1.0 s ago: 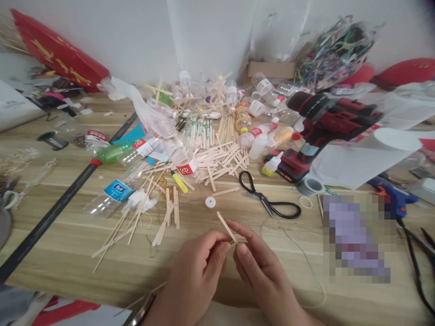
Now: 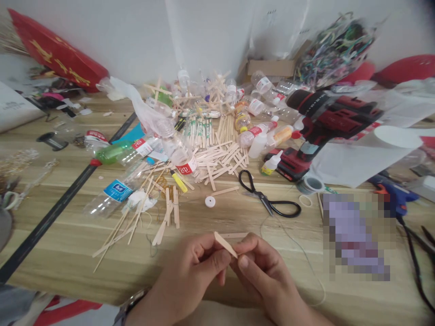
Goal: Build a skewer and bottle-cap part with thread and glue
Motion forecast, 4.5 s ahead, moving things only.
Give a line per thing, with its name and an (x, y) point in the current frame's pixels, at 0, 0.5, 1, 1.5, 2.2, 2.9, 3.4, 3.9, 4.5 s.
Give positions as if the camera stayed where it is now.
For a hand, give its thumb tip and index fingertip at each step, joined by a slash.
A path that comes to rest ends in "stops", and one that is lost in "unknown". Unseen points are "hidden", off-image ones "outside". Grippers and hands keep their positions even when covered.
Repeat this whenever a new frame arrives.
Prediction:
wooden craft stick on a bamboo skewer: (233, 253) (235, 247) (235, 252) (234, 254) (215, 241) (199, 257) (204, 290) (204, 290) (207, 300)
glue bottle with yellow-green label: (272, 164) (272, 164) (272, 164) (272, 164) (270, 165) (259, 238) (255, 323) outside (227, 285)
left hand: (235, 249)/(225, 275) (236, 248)/(235, 262) (231, 250)/(227, 274) (239, 253)/(231, 270) (215, 241)/(214, 255) (193, 259)/(200, 270) (193, 291)/(202, 302) (196, 294)/(206, 303) (200, 299)/(207, 310)
right hand: (238, 255)/(231, 259) (240, 249)/(228, 248) (239, 252)/(237, 260) (237, 255)/(234, 262) (262, 169)/(269, 169) (259, 231)/(259, 217) (269, 299)/(262, 255) outside/(244, 296) (236, 264)/(239, 256)

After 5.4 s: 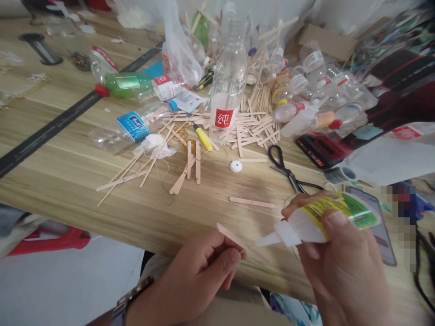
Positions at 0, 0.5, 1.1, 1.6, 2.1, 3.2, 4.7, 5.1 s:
wooden craft stick on a bamboo skewer: (247, 248) (247, 248) (249, 252) (249, 254) (250, 255) (254, 258) (259, 263) (259, 263)
glue bottle with yellow-green label: (325, 219) (324, 220) (323, 223) (325, 226) (329, 236) (348, 250) (366, 246) (365, 247)
left hand: (241, 249)/(241, 263) (240, 251)/(241, 265) (243, 254)/(245, 266) (241, 253)/(243, 267) (241, 255)/(243, 271) (247, 258)/(246, 275) (246, 260)/(244, 285) (246, 260)/(244, 284)
right hand: (315, 204)/(299, 211) (317, 205)/(302, 208) (326, 207)/(301, 212) (319, 210)/(299, 212) (316, 223)/(301, 223) (327, 227)/(323, 234) (351, 227)/(333, 228) (347, 227)/(328, 228)

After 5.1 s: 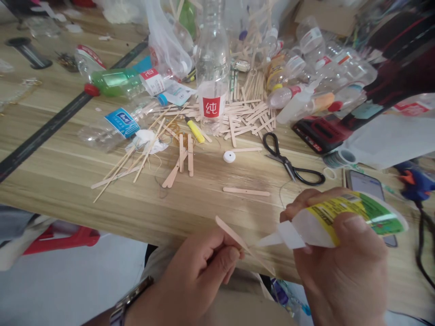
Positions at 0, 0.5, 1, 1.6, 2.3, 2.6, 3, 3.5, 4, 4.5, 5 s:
wooden craft stick on a bamboo skewer: (247, 248) (247, 250) (246, 243) (270, 197) (262, 195) (263, 195) (263, 198) (263, 197) (265, 195) stops
glue bottle with yellow-green label: (336, 221) (334, 228) (320, 216) (328, 161) (323, 154) (320, 155) (316, 160) (324, 159) (326, 157) (329, 159) (330, 159)
left hand: (234, 245)/(233, 268) (235, 248)/(236, 268) (237, 243)/(237, 264) (272, 196)/(261, 213) (264, 185)/(255, 209) (266, 186)/(254, 209) (265, 191)/(255, 211) (264, 189)/(258, 211) (265, 188)/(257, 211) (270, 190)/(254, 205) (271, 188)/(259, 208)
right hand: (328, 205)/(311, 208) (322, 211)/(307, 213) (309, 202)/(299, 207) (334, 143)/(308, 159) (336, 140)/(307, 155) (325, 141)/(300, 155) (319, 149)/(297, 161) (339, 146)/(305, 159) (345, 146)/(307, 158) stops

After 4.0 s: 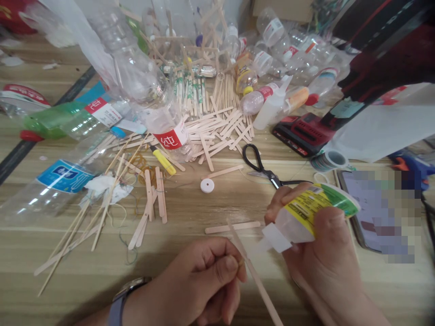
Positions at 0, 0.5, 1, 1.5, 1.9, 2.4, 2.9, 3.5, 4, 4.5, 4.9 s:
glue bottle with yellow-green label: (310, 215) (314, 215) (315, 217) (316, 219) (318, 219) (318, 219) (352, 231) (357, 253) (358, 253) (358, 253) (355, 250)
left hand: (243, 253)/(240, 282) (248, 258)/(236, 267) (249, 258)/(242, 274) (247, 258)/(244, 274) (247, 258)/(245, 274) (249, 265)/(246, 282) (244, 256)/(244, 278) (243, 255)/(240, 275) (241, 253)/(240, 276) (243, 254)/(236, 273) (243, 256)/(242, 278)
right hand: (332, 206)/(287, 206) (326, 207)/(288, 206) (330, 209)/(289, 207) (330, 210)/(291, 208) (328, 211)/(295, 209) (335, 207)/(296, 208) (383, 229)/(321, 210) unknown

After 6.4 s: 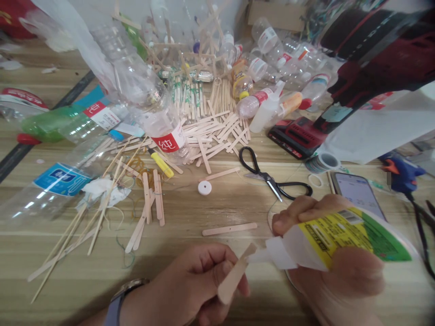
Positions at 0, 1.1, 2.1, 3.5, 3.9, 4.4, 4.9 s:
wooden craft stick on a bamboo skewer: (241, 266) (245, 267) (243, 268) (245, 279) (246, 275) (246, 279) (246, 282)
glue bottle with yellow-green label: (333, 240) (334, 241) (344, 242) (336, 240) (341, 241) (356, 240) (345, 230)
left hand: (244, 261)/(239, 293) (240, 261)/(236, 289) (238, 264)/(232, 292) (244, 281)/(238, 302) (242, 275)/(244, 298) (242, 272)/(242, 311) (241, 275)/(237, 308)
right hand: (371, 267)/(307, 223) (368, 261)/(306, 220) (381, 256)/(313, 221) (359, 251)/(304, 221) (371, 252)/(306, 222) unknown

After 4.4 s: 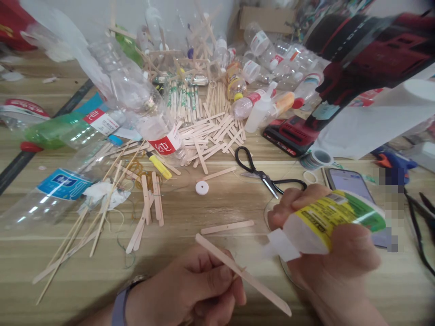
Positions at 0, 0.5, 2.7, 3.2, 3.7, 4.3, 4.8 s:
wooden craft stick on a bamboo skewer: (240, 272) (241, 274) (219, 245) (214, 251) (207, 249) (223, 242) (226, 248)
glue bottle with yellow-green label: (325, 224) (321, 217) (280, 144) stops
flat wooden craft stick with center hole: (227, 226) (227, 226) (227, 226) (227, 226) (228, 234) (233, 219) (232, 238)
left hand: (235, 265)/(238, 302) (235, 267)/(232, 299) (222, 254)/(221, 271) (216, 260)/(212, 288) (209, 256)/(205, 280) (219, 243)/(221, 265) (223, 242)/(224, 265)
right hand: (360, 232)/(301, 211) (345, 210)/(299, 203) (280, 159)/(289, 143) (238, 227)/(231, 225) (233, 228)/(228, 227) (232, 220)/(224, 215) (236, 231)/(244, 245)

